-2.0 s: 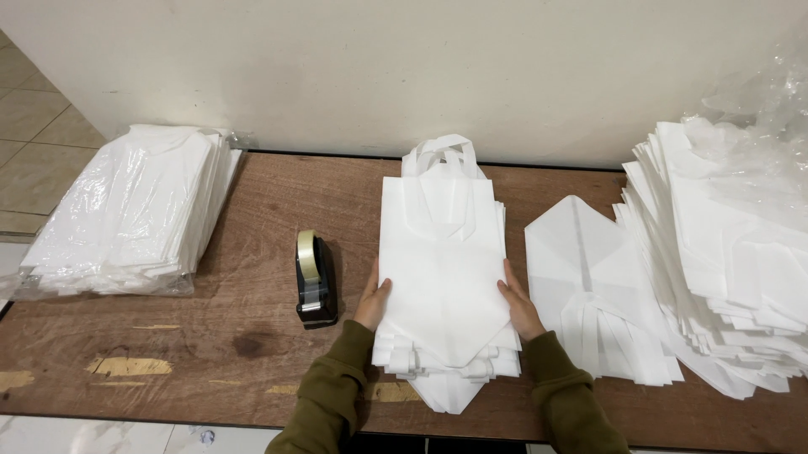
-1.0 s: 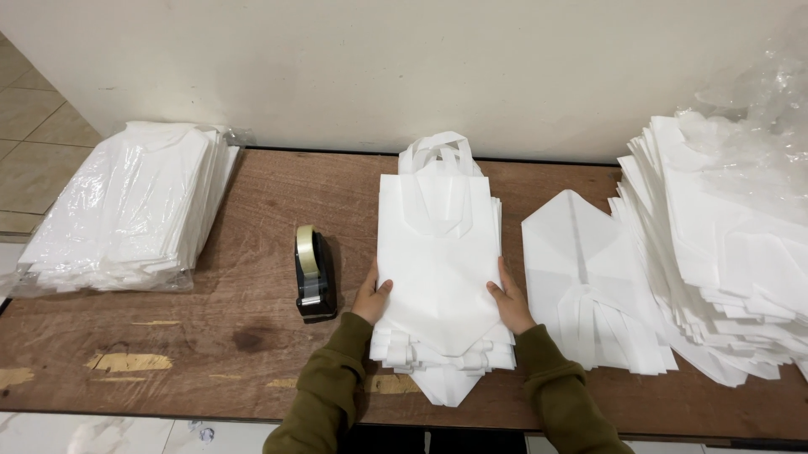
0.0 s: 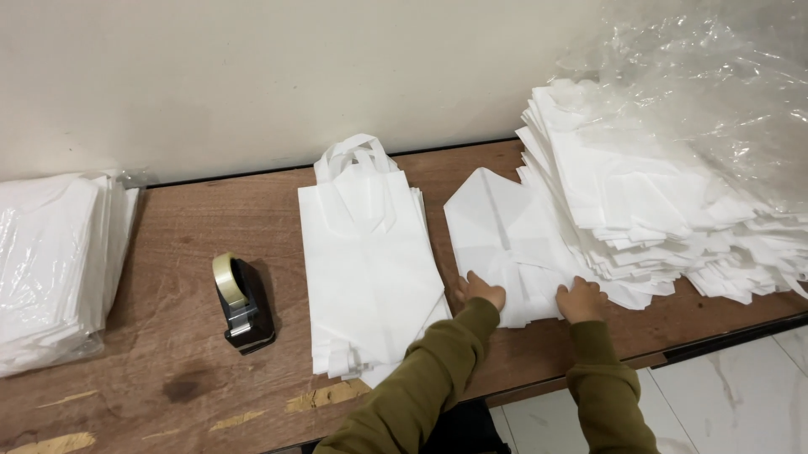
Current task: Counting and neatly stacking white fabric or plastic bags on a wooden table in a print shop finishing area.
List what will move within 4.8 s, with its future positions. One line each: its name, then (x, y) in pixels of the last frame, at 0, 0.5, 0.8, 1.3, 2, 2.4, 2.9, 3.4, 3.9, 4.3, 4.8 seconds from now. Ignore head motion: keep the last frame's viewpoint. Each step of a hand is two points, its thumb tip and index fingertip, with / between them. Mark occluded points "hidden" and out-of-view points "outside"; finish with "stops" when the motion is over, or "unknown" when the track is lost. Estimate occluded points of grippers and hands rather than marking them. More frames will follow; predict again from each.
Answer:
bundle of white fabric bags: (509, 250) (519, 254) (514, 256) (511, 210) (380, 200) (375, 253) (370, 253) (378, 251) (375, 249) (375, 247) (385, 253)
left hand: (494, 293)/(469, 275) (490, 299)/(462, 279) (485, 304)/(462, 279) (492, 281)/(479, 243) (316, 264)/(301, 232) (328, 302)/(314, 287) (333, 285)/(309, 268) (343, 287)/(312, 261) (337, 287)/(324, 264) (338, 296)/(324, 267) (379, 237)/(368, 219)
right hand: (560, 286)/(577, 280) (578, 283)/(594, 282) (575, 285)/(586, 282) (564, 248)/(570, 247) (454, 236)/(460, 230) (430, 274)/(449, 259) (414, 273)/(440, 254) (431, 255)/(444, 240) (419, 276)/(435, 241) (417, 279)/(432, 243) (526, 237)/(526, 211)

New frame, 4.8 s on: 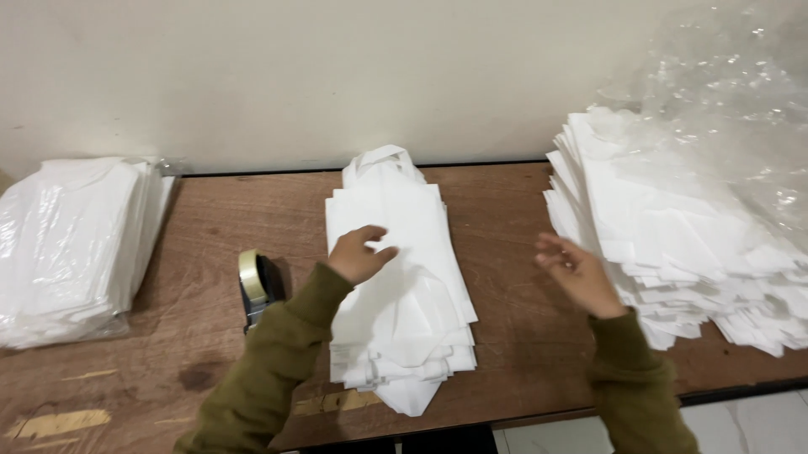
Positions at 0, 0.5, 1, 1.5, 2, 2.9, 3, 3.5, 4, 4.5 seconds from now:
bundle of white fabric bags: (650, 202) (650, 202) (667, 205) (666, 202) (606, 183) (446, 210) (425, 224) (385, 271) (384, 276) (393, 274)
left hand: (394, 249)/(383, 231) (602, 235)/(605, 236) (621, 225)/(609, 228) (612, 210)/(600, 207) (585, 182)/(554, 174) (422, 257)/(373, 197) (382, 271)/(331, 222) (339, 289)/(313, 276) (351, 306)/(329, 287) (366, 259)/(337, 271)
right hand: (539, 259)/(540, 234) (727, 247)/(732, 240) (727, 256)/(748, 251) (727, 262)/(748, 257) (737, 265)/(765, 250) (496, 243)/(505, 219) (477, 239)/(495, 214) (447, 271)/(459, 259) (448, 296)/(456, 269) (418, 244)/(433, 253)

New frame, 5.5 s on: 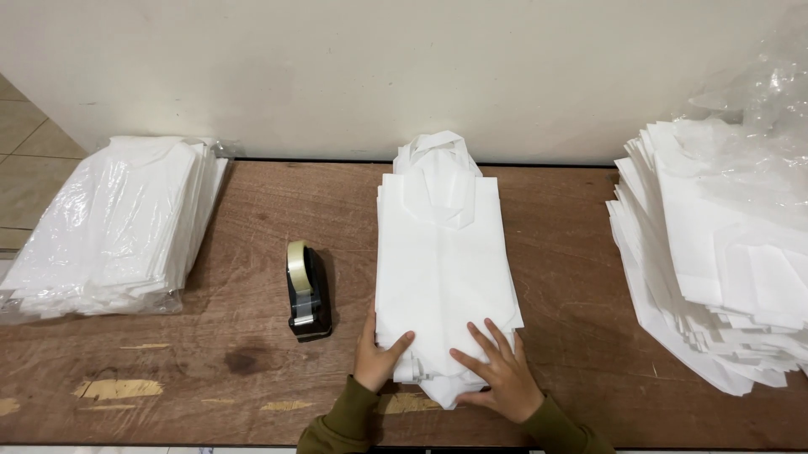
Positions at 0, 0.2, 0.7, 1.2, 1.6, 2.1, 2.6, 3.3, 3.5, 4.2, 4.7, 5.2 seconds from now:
bundle of white fabric bags: (444, 265) (443, 264) (466, 271) (466, 271) (466, 271) (466, 271) (466, 271) hidden hidden hidden hidden hidden
bundle of white fabric bags: hidden hidden (741, 232) (741, 232) (741, 232) (727, 267) (571, 222) (444, 260) stops
left hand: (412, 332)/(377, 295) (413, 332)/(376, 295) (421, 290)/(402, 268) (415, 292)/(399, 276) (559, 253)/(556, 249) (669, 273)/(636, 251) (510, 246)/(504, 206) (393, 283)/(374, 262) (393, 279)/(379, 261) (410, 283)/(381, 250) (409, 285)/(377, 253) (410, 271)/(392, 245)
right hand: (456, 403)/(451, 350) (455, 387)/(451, 350) (503, 290)/(508, 273) (524, 284)/(528, 272) (674, 289)/(713, 271) (658, 334)/(658, 316) (648, 288)/(681, 273) (499, 292)/(511, 278) (501, 287)/(509, 275) (508, 299)/(511, 269) (513, 277)/(527, 257) (494, 277)/(496, 256)

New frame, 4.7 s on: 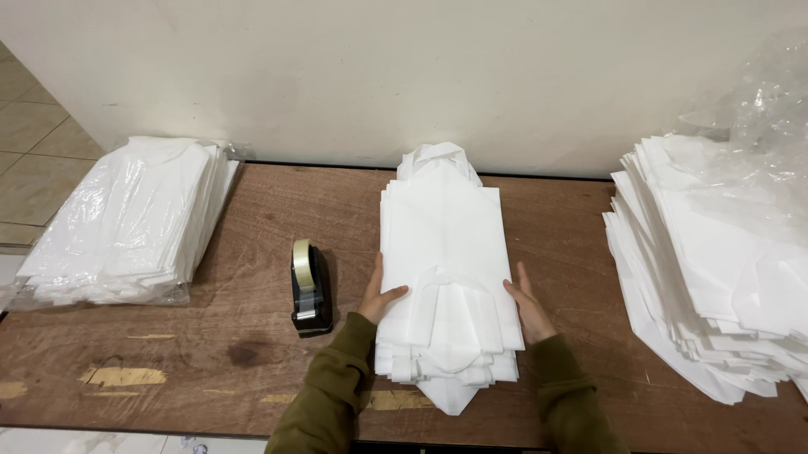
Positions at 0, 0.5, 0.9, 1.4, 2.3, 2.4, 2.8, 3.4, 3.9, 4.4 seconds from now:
bundle of white fabric bags: hidden hidden hidden hidden (757, 244) (757, 244) (757, 244) (788, 232) (735, 210) (619, 221)
bundle of white fabric bags: hidden hidden hidden hidden hidden hidden hidden hidden (679, 287) (627, 280)
left hand: (410, 283)/(380, 254) (411, 270)/(394, 246) (415, 279)/(397, 253) (416, 282)/(397, 253) (456, 238)/(450, 221) (515, 234)/(521, 219) (698, 269)/(684, 258) (740, 235)/(694, 240) (666, 223)/(641, 203) (572, 221)/(564, 201)
right hand: (509, 279)/(524, 261) (492, 280)/(494, 259) (477, 283)/(477, 265) (478, 284)/(479, 265) (632, 254)/(625, 236) (685, 251)/(675, 235) (754, 284)/(770, 279) (740, 281)/(743, 289) (768, 260)/(765, 265) (670, 258)/(669, 254)

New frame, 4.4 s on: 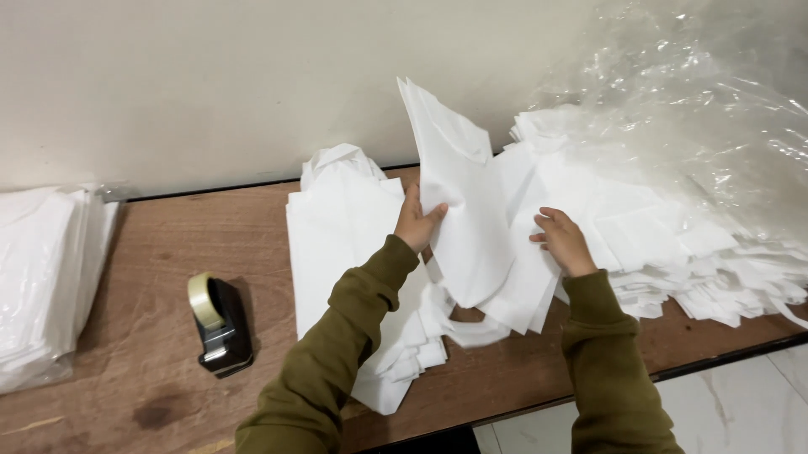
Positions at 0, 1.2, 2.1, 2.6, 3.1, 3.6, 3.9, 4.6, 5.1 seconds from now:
bundle of white fabric bags: (461, 195) (304, 276) (270, 268) (238, 275) (238, 275) (238, 275) (238, 275) hidden hidden
bundle of white fabric bags: (528, 259) (528, 259) (528, 259) (508, 236) (512, 225) (458, 241) (417, 250) (360, 276) (350, 269)
left hand: (444, 201)/(436, 183) (303, 302)/(280, 285) (311, 297)/(295, 269) (309, 293)/(291, 267) (304, 287)/(289, 253) (374, 244)/(384, 240) (313, 212)/(313, 189) (301, 247)/(287, 245) (286, 207)/(264, 215)
right hand: (538, 217)/(541, 213) (390, 252)/(409, 241) (403, 269)/(411, 249) (523, 279)/(559, 278) (519, 247)/(565, 236) (513, 228)/(568, 189) (567, 276)/(534, 199) (395, 227)/(401, 215) (373, 185)/(395, 163)

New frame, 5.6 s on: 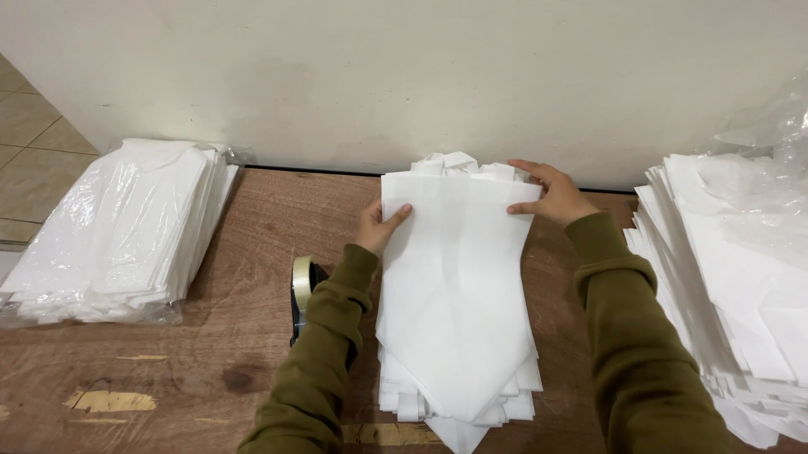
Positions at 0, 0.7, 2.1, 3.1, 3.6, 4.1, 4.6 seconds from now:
bundle of white fabric bags: (454, 288) (466, 306) (456, 289) (454, 296) (485, 297) stops
bundle of white fabric bags: hidden hidden hidden (762, 269) (762, 269) (766, 279) (745, 287)
left hand: (409, 205)/(405, 203) (411, 233)/(411, 221) (418, 242)/(390, 232) (413, 303)/(387, 268) (513, 244)/(511, 227) (696, 311)/(738, 302) (694, 295)/(695, 303)
right hand: (504, 210)/(508, 163) (527, 218)/(528, 207) (503, 239)/(525, 220) (494, 297)/(502, 271) (700, 293)/(705, 268) (786, 349)/(795, 342) (763, 359)/(780, 353)

